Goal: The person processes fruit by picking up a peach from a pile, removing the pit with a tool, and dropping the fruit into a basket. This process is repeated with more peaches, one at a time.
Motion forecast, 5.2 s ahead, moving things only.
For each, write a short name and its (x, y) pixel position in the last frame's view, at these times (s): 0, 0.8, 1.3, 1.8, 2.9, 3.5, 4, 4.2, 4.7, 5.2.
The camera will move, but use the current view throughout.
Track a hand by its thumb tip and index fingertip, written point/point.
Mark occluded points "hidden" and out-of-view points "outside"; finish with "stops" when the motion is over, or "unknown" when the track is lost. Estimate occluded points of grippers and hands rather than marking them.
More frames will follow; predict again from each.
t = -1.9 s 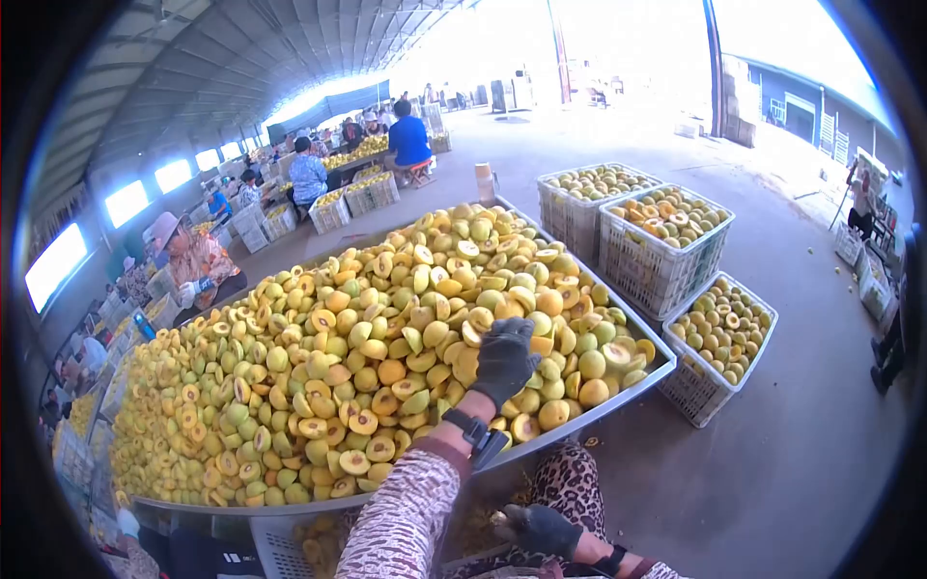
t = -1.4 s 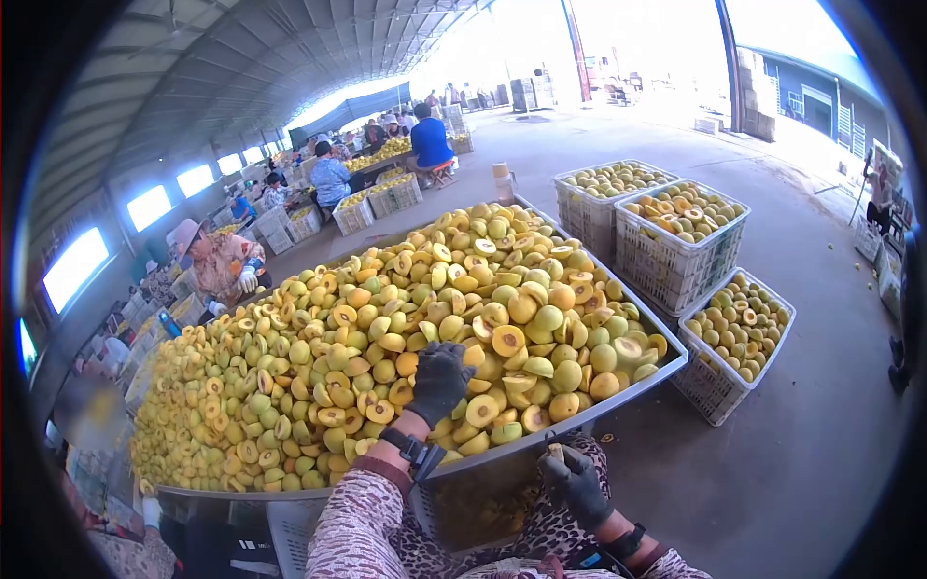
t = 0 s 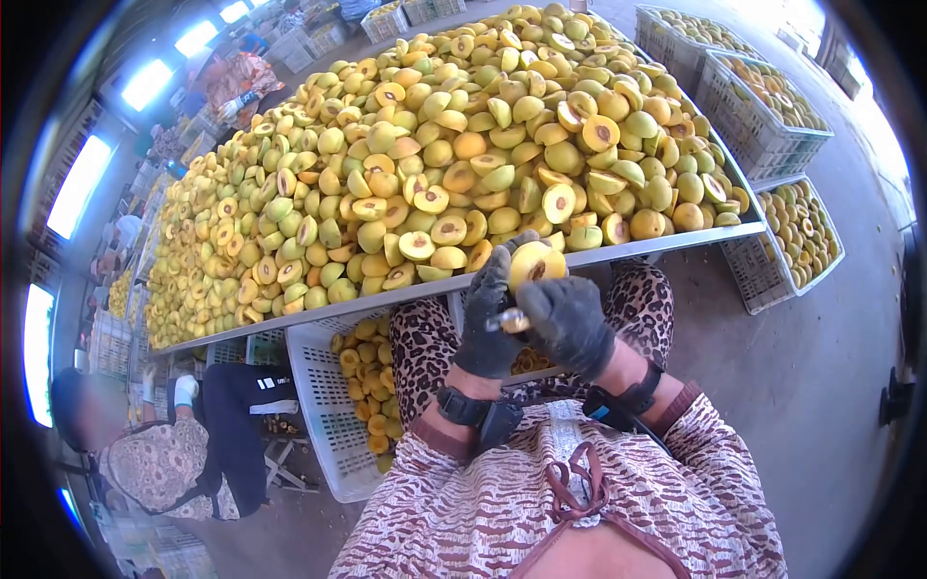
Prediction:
wooden-handled pitting tool: (510, 320) (524, 294) (530, 290) (514, 307) (534, 351) (586, 245) (541, 285) (533, 285) (542, 302) (536, 329)
yellow peach half: (536, 268) (505, 268) (517, 268) (517, 280) hidden hidden hidden hidden hidden hidden
yellow peach half: (558, 203) (558, 203) (558, 203) (558, 203) (558, 203) (545, 248) (522, 270) (515, 270) (533, 277) (369, 314)
left hand: (491, 253)/(528, 240) (466, 246)/(502, 242) (473, 241)/(507, 246) (486, 236)/(513, 253) (441, 245)/(433, 236) (530, 227)/(546, 217) (498, 255)/(519, 240) (469, 250)/(505, 242) (504, 247)/(533, 259) (330, 289)/(361, 286)
right hand: (522, 304)/(532, 292) (507, 309)/(501, 309) (503, 306)/(502, 300) (504, 349)/(492, 336) (544, 359)/(549, 359) (556, 257)/(554, 271) (534, 303)/(534, 301) (524, 302)/(523, 301) (518, 317)/(514, 315) (523, 350)/(525, 351)

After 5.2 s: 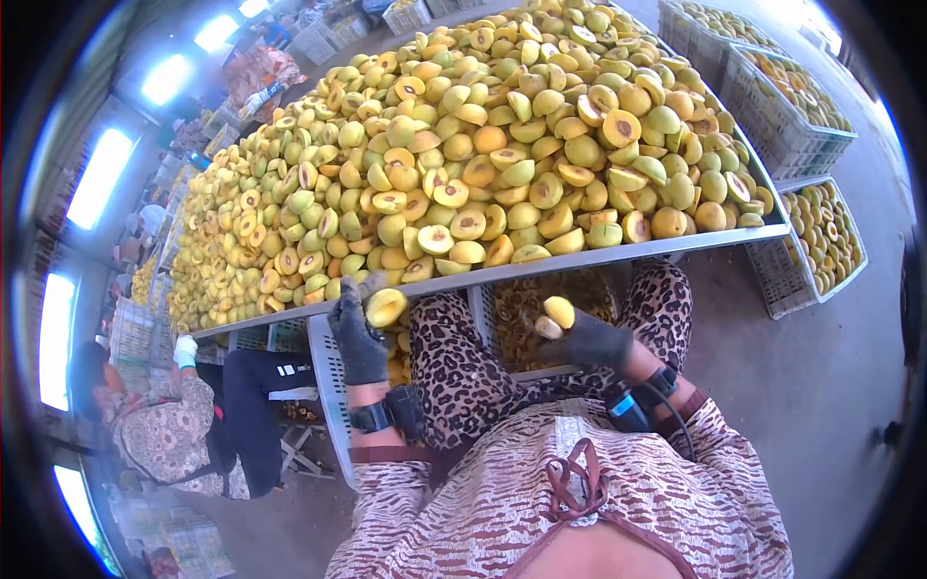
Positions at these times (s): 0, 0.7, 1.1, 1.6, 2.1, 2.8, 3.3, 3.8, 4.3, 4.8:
wooden-handled pitting tool: (549, 327) (541, 300) (502, 276) (512, 295) (518, 335) (539, 294) (545, 264) (537, 289) (503, 358) (552, 318)
yellow peach half: (436, 239) (436, 242) (472, 260) (499, 273) (385, 309) hidden hidden hidden hidden hidden
yellow peach half: (468, 224) (468, 224) (468, 224) (468, 224) (468, 224) (464, 223) (521, 249) (532, 262) (427, 327) hidden
left hand: (346, 282)/(377, 279) (439, 243)/(428, 227) (438, 253)/(465, 234) (451, 248)/(490, 253) (342, 288)/(377, 283) (470, 222)/(452, 206) (501, 236)/(527, 225) (498, 233)/(531, 242) (386, 280)/(422, 304) (464, 197)/(458, 163)
right hand: (535, 348)/(537, 349) (527, 322)/(537, 321) (490, 294)/(490, 290) (488, 308)/(484, 296) (511, 355)/(520, 350) (518, 324)/(520, 326) (528, 289)/(523, 278) (510, 302)/(503, 279) (499, 372)/(496, 363) (539, 352)/(540, 359)

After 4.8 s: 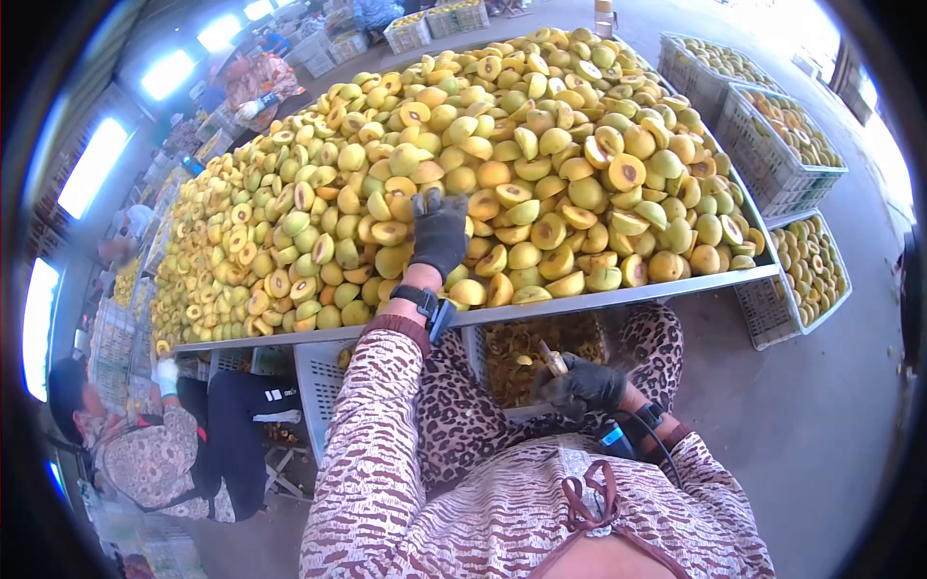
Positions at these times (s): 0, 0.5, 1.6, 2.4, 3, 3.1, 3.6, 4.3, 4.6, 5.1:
wooden-handled pitting tool: (553, 360) (520, 311) (538, 359) (529, 309) (538, 298) (536, 300) (535, 305) (540, 353) (585, 315) (558, 280)
yellow peach half: (463, 226) (508, 286) (344, 388) hidden hidden hidden hidden hidden hidden hidden
yellow peach half: hidden hidden hidden (481, 240) (522, 283) (521, 287) (526, 291) hidden hidden hidden
yellow peach half: hidden hidden hidden hidden hidden hidden hidden hidden (529, 212) (533, 299)
left hand: (465, 232)/(462, 197) (487, 271)/(505, 258) (408, 250)/(390, 255) (481, 241)/(488, 223) (498, 274)/(519, 259) (485, 269)/(518, 261) (490, 268)/(529, 270) (427, 261)/(420, 255) (535, 222)/(531, 202) (505, 290)/(526, 275)
right hand: (541, 394)/(540, 400) (511, 333)/(507, 326) (540, 369)/(549, 371) (521, 319)/(540, 325) (532, 308)/(535, 315) (532, 313)/(533, 316) (533, 319)/(535, 315) (540, 363)/(552, 364) (580, 318)/(576, 340) (552, 293)/(559, 292)

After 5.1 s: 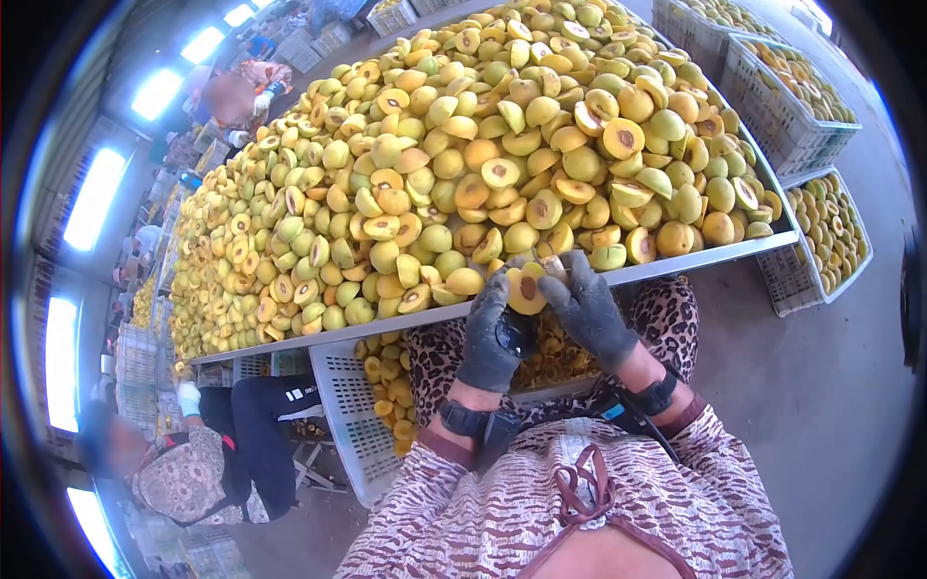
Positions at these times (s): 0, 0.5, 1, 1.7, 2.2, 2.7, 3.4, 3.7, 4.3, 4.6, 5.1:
wooden-handled pitting tool: (552, 266) (539, 288) (535, 297) (535, 298) (533, 316) (504, 385) (599, 325) (556, 288) (537, 290) (530, 308) (537, 314)
yellow peach half: (526, 288) (518, 278) (519, 282) (520, 282) (525, 291) (391, 340) hidden hidden hidden hidden hidden
yellow peach half: (543, 211) (543, 211) (543, 211) (543, 211) (543, 211) (543, 211) (548, 213) (505, 241) (517, 277) (514, 292) (527, 301)
left hand: (494, 282)/(518, 262) (479, 267)/(511, 247) (472, 256)/(514, 253) (498, 272)/(515, 265) (491, 250)/(520, 268) (336, 315)/(380, 321) (556, 225)/(538, 196) (501, 228)/(513, 213) (475, 252)/(514, 242) (469, 252)/(516, 262) (477, 270)/(525, 276)
right hand: (545, 281)/(554, 279) (533, 301)/(539, 296) (523, 313)/(536, 298) (527, 315)/(538, 314) (524, 331)/(519, 339) (514, 402)/(500, 407) (590, 340)/(596, 342) (552, 307)/(561, 306) (527, 303)/(535, 309) (523, 318)/(526, 325) (533, 323)/(529, 314)

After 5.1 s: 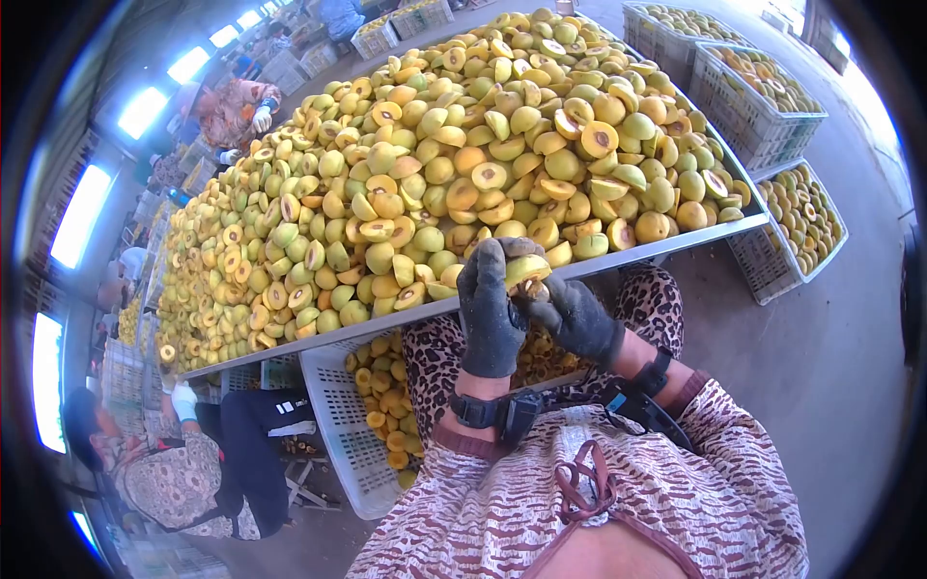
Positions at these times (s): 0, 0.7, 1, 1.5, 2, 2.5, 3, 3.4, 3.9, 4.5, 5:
wooden-handled pitting tool: (533, 292) (480, 358) (559, 343) (613, 291) (601, 233) (560, 277) (546, 298) (545, 353) (538, 285) (556, 339) (547, 354)
yellow peach half: (526, 271) (459, 305) hidden hidden hidden hidden hidden hidden hidden hidden hidden
yellow peach half: (598, 139) (598, 139) (598, 139) (598, 139) (565, 239) (536, 262) (531, 272) (380, 327) (493, 251) (480, 300) hidden
left hand: (479, 244)/(521, 252) (391, 270)/(428, 290) (339, 285)/(338, 272) (571, 185)/(550, 171) (556, 225)/(573, 219) (501, 243)/(536, 232) (492, 246)/(528, 252) (343, 302)/(376, 309) (454, 223)/(493, 224) (445, 246)/(475, 277) (501, 250)/(506, 222)
right hand: (530, 300)/(524, 295) (513, 384)/(501, 362) (558, 355)/(568, 349) (602, 302)/(599, 307) (584, 251)/(581, 260) (557, 293)/(557, 275) (538, 322)/(527, 310) (553, 363)/(551, 360) (538, 301)/(541, 294) (566, 345)/(564, 339) (559, 361)/(556, 357)

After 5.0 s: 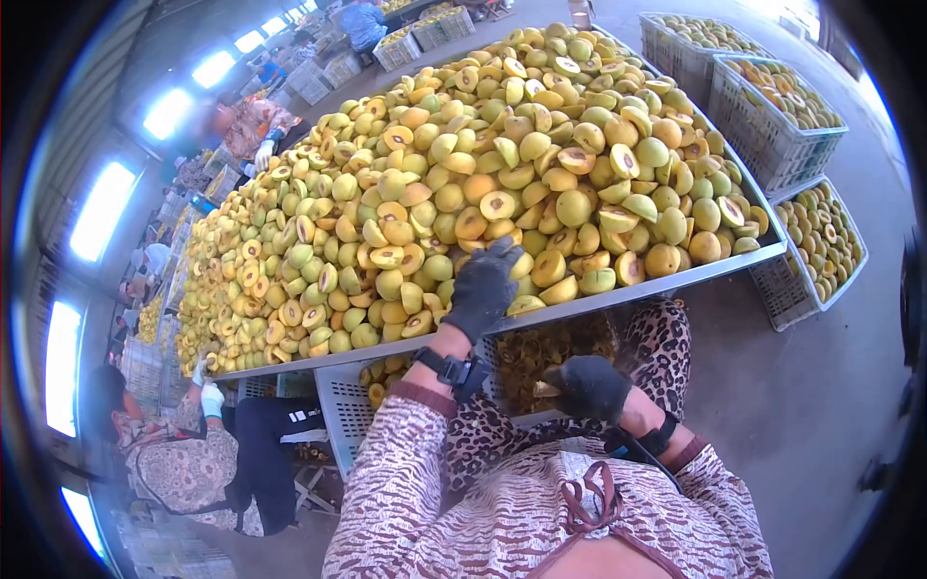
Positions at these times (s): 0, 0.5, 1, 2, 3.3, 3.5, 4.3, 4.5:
wooden-handled pitting tool: (546, 388) (574, 342) (552, 326) (559, 331) (516, 385) (509, 394) (595, 365) (600, 321)
yellow peach half: (519, 265) (473, 254) (525, 310) (535, 329) (416, 356) (398, 360) hidden hidden
yellow peach half: hidden hidden hidden hidden hidden hidden (543, 265) (513, 264)
left hand: (507, 282)/(512, 253) (474, 251)/(481, 232) (501, 296)/(526, 276) (542, 312)/(534, 293) (552, 386)/(536, 358) (394, 342)/(387, 316) (553, 251)/(547, 245) (507, 252)/(523, 241)
right hand: (557, 396)/(555, 391) (566, 365)/(573, 361) (546, 347)/(548, 337) (544, 343)/(547, 333) (514, 379)/(504, 360) (517, 408)/(518, 400) (581, 384)/(583, 379) (568, 352)/(569, 329)

